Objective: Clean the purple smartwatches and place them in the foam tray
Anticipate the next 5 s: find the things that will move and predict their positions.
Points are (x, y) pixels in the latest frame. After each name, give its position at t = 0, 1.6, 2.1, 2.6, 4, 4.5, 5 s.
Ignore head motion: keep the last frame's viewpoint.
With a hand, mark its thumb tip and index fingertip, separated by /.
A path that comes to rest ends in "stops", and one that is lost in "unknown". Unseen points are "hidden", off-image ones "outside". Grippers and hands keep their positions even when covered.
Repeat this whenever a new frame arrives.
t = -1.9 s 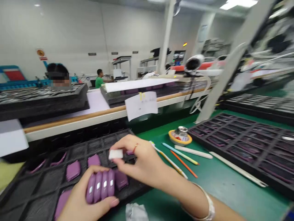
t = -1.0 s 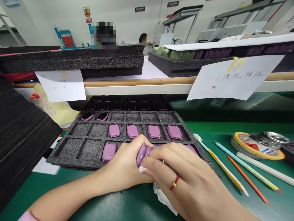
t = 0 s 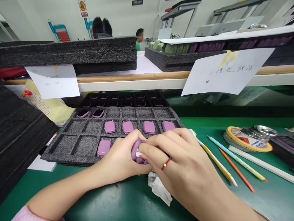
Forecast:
stack of purple smartwatches: (138, 151) (134, 145) (135, 148) (135, 148) hidden hidden (137, 142)
small white eraser block: (139, 153) (145, 148) (144, 148) (143, 147) (188, 141) (212, 175) (210, 170)
left hand: (153, 167)/(145, 149) (155, 160)/(141, 139) (153, 160)/(138, 140) (160, 162)/(139, 141) unknown
right hand: (150, 150)/(142, 160) (149, 146)/(145, 152) unknown

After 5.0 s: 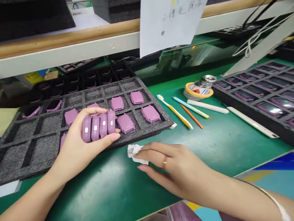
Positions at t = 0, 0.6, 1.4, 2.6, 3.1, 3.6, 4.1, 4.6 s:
stack of purple smartwatches: (99, 126) (97, 130) (100, 131) (95, 136) (101, 133) stops
crumpled white cloth: (136, 153) (111, 133) (133, 168) stops
left hand: (120, 132)/(104, 114) (117, 138)/(105, 119) (115, 138)/(100, 118) (79, 113)/(98, 116) (85, 116)/(102, 116) (118, 158)/(105, 115) (110, 150)/(104, 113) (111, 149)/(104, 115)
right hand: (143, 159)/(137, 158) (104, 131)/(106, 140) unknown

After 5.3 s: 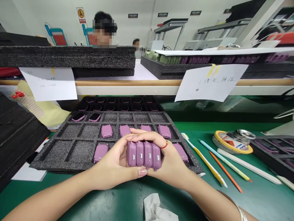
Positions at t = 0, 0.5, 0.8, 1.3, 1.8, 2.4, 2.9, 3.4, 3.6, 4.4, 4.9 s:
stack of purple smartwatches: (144, 154) (145, 151) (148, 133) (149, 130) (150, 131) (149, 131) (149, 135) (143, 134) stops
left hand: (149, 169)/(144, 138) (152, 165)/(144, 133) (164, 151)/(151, 120) (166, 140)/(151, 121) (171, 145)/(149, 121) (170, 149)/(149, 123) (156, 122)/(153, 126) (166, 146)/(148, 118) (167, 148)/(148, 121) (165, 143)/(149, 119) (162, 148)/(152, 120)
right hand: (132, 167)/(134, 143) (132, 165)/(133, 137) (137, 149)/(135, 112) (139, 139)/(143, 97) (138, 140)/(142, 98) (137, 143)/(145, 94) (137, 141)/(143, 94) (145, 152)/(159, 91) (178, 114)/(162, 87) (160, 122)/(135, 110) (155, 110)/(134, 117)

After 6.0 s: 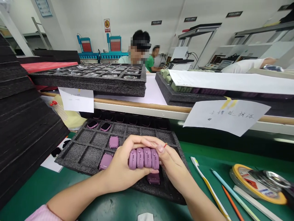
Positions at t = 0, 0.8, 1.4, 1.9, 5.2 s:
stack of purple smartwatches: (144, 158) (152, 160) (149, 162) (144, 159) hidden
left hand: (158, 171)/(152, 149) (158, 185)/(143, 126) (164, 187)/(163, 157) (162, 180)/(158, 153) unknown
right hand: (154, 143)/(137, 139) (138, 166)/(156, 122) (137, 167)/(149, 129) (134, 192)/(145, 135) unknown

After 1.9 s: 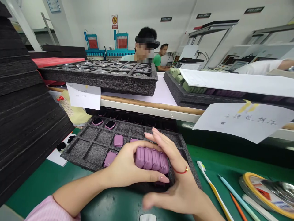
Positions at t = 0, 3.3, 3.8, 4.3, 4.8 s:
stack of purple smartwatches: (152, 160) hidden (135, 145) (136, 154) (134, 158)

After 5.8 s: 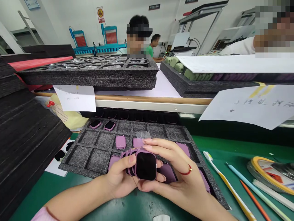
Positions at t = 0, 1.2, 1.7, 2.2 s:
crumpled white cloth: (162, 219) hidden outside outside
left hand: (134, 154)/(157, 164) (140, 153)/(150, 150) (141, 151)/(143, 150) (146, 154)/(146, 146)

